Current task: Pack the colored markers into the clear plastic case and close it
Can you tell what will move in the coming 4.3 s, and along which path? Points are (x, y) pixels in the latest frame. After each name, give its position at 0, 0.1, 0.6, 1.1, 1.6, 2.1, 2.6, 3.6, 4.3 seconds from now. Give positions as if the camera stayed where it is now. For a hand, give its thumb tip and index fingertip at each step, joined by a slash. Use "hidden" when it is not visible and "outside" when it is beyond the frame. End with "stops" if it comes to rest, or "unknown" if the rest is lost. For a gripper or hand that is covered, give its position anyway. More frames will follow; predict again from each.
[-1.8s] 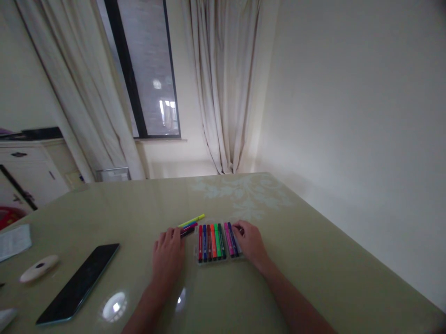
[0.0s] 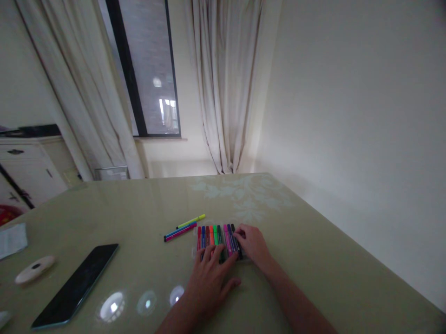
magenta marker: (181, 233) (181, 233) (186, 234) (225, 233) (245, 238) (243, 243) stops
light blue marker: (179, 231) (179, 231) (179, 231) (179, 231) (179, 231) (179, 231) (186, 233) (248, 228) (244, 242)
left hand: (236, 280)/(238, 255) (236, 279)/(238, 255) (179, 238)/(181, 233) (211, 244)/(213, 243) (227, 272)/(233, 254) (227, 273)/(235, 256) (175, 239)/(178, 237) (223, 265)/(229, 248) (223, 267)/(230, 251)
right hand: (235, 233)/(234, 237) (235, 234)/(234, 238) (235, 232)/(233, 236) (219, 237)/(217, 240) (238, 225)/(237, 227) (238, 232)/(237, 236) (237, 229)/(235, 233) (244, 221)/(242, 224) (241, 236)/(241, 237)

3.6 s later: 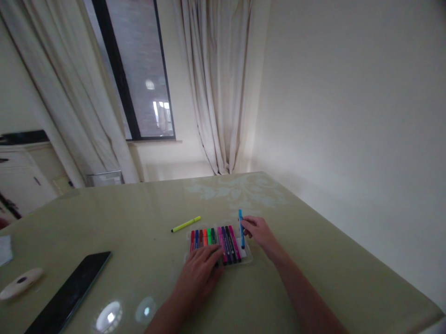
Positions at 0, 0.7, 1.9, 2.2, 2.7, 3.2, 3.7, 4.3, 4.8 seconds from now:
light blue marker: (241, 228) (239, 242) stops
yellow marker: (186, 225) (186, 225) (186, 225) (186, 225) (187, 224) (212, 233) (219, 234) (244, 235) (244, 243)
left hand: (219, 266)/(224, 249) (219, 269)/(226, 252) (218, 269)/(226, 252) (219, 269)/(226, 253) (177, 238)/(182, 233) (203, 239)/(203, 236) (215, 249)/(217, 244) (197, 243)/(196, 235) (198, 247)/(193, 236)
right hand: (239, 221)/(237, 224) (237, 236)/(237, 237) (239, 237)/(239, 241) (239, 237)/(239, 241) (238, 236)/(240, 242) (220, 232)/(217, 234) (220, 235)/(219, 234) (243, 228)/(238, 229) (242, 234)/(241, 229)

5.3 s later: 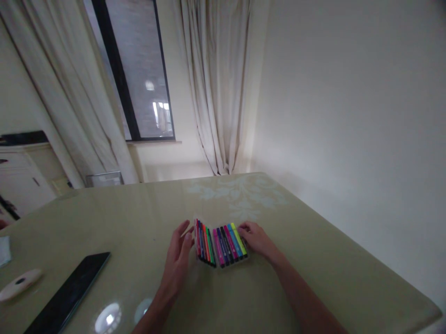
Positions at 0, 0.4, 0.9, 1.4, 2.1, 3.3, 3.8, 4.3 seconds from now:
clear plastic marker case: (219, 246) (205, 240) (210, 242) (208, 241) (209, 242) (250, 215) (260, 215) (260, 215)
yellow marker: (239, 239) (207, 241) (213, 239) (212, 240) (211, 243) hidden hidden hidden
left hand: (189, 233)/(192, 223) (214, 251)/(210, 228) (215, 250)/(214, 231) (215, 250)/(215, 230) (214, 251)/(214, 231) (203, 253)/(214, 244) (218, 270)/(230, 256) (216, 265)/(225, 251)
right hand: (237, 227)/(237, 232) (216, 240)/(210, 228) (216, 252)/(204, 243) (215, 254)/(202, 244) (227, 235)/(215, 222) (240, 225)/(233, 218) (199, 261)/(193, 250) (201, 252)/(201, 251)

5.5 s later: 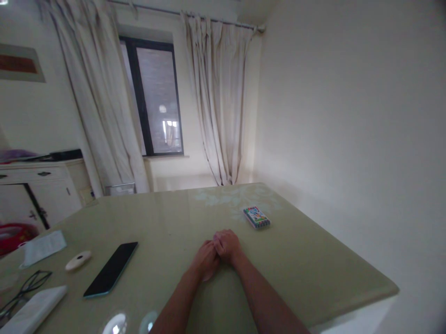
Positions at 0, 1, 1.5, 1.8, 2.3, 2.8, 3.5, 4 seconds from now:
clear plastic marker case: (256, 218) (256, 218) (239, 224) (227, 230) (211, 236) (215, 240) (219, 236) (221, 244)
yellow marker: hidden hidden hidden hidden (213, 237) (216, 242) (219, 240) (241, 245)
left hand: (218, 255)/(228, 249) (214, 245)/(217, 241) (216, 239)/(215, 234) (220, 246)/(213, 227) (208, 238)/(213, 230) (212, 241)/(218, 235) (207, 233)/(214, 237) (198, 230)/(202, 239)
right hand: (213, 238)/(215, 243) (231, 224)/(230, 219) (239, 218)/(238, 216) (230, 229)/(229, 225) (215, 241)/(213, 227) (220, 230)/(217, 233) (231, 219)/(230, 224) (243, 215)/(242, 217)

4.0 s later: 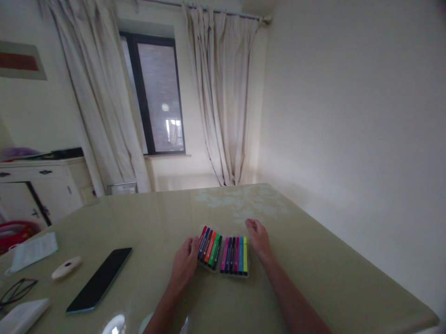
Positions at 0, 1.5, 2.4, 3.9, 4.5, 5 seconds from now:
clear plastic marker case: (222, 253) (238, 251) stops
dark purple marker: (229, 255) (243, 253) stops
black marker: (233, 255) (247, 251) stops
magenta marker: (237, 255) (253, 249) stops
light blue marker: (241, 255) (256, 248) stops
yellow marker: (245, 255) (260, 247) stops
red and dark blue marker pair: (204, 242) (216, 253) (222, 238) (179, 243) stops
brown and orange marker pair: (210, 247) (225, 259) (225, 259) (230, 248) (192, 237) (182, 245)
light and dark green marker pair: (216, 251) hidden (234, 258) (234, 258) (234, 258) (231, 254)
pink-violet marker: (224, 254) (240, 249) stops
left hand: (198, 237)/(201, 246) (224, 275)/(216, 254) (221, 263)/(211, 243) (224, 273)/(220, 251) (188, 245)/(189, 236) (225, 276)/(222, 253)
right hand: (247, 220)/(246, 221) (209, 240)/(213, 240) (232, 216)/(231, 229) (229, 219)/(233, 233) (224, 227)/(222, 228) (222, 237)/(225, 237)

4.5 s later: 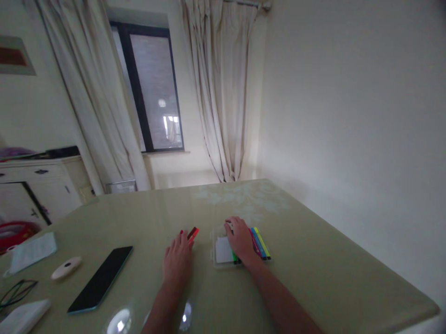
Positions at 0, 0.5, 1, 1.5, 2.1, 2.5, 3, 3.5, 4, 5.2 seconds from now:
brown and orange marker pair: (192, 235) (181, 247) stops
light and dark green marker pair: (236, 259) (233, 249) (234, 245) (209, 239) (193, 235) (192, 238) (186, 248) stops
left hand: (189, 241)/(190, 232) (227, 272)/(223, 249) (222, 267)/(223, 249) (203, 245)/(208, 230) (186, 246)/(190, 234) (187, 247)/(189, 234) (221, 263)/(218, 248) (222, 269)/(218, 249) stops
right hand: (225, 223)/(223, 224) (224, 233)/(226, 233) (227, 218)/(231, 228) (212, 225)/(212, 234) (239, 216)/(240, 229) (237, 220)/(239, 228) (236, 221)/(239, 229) stops

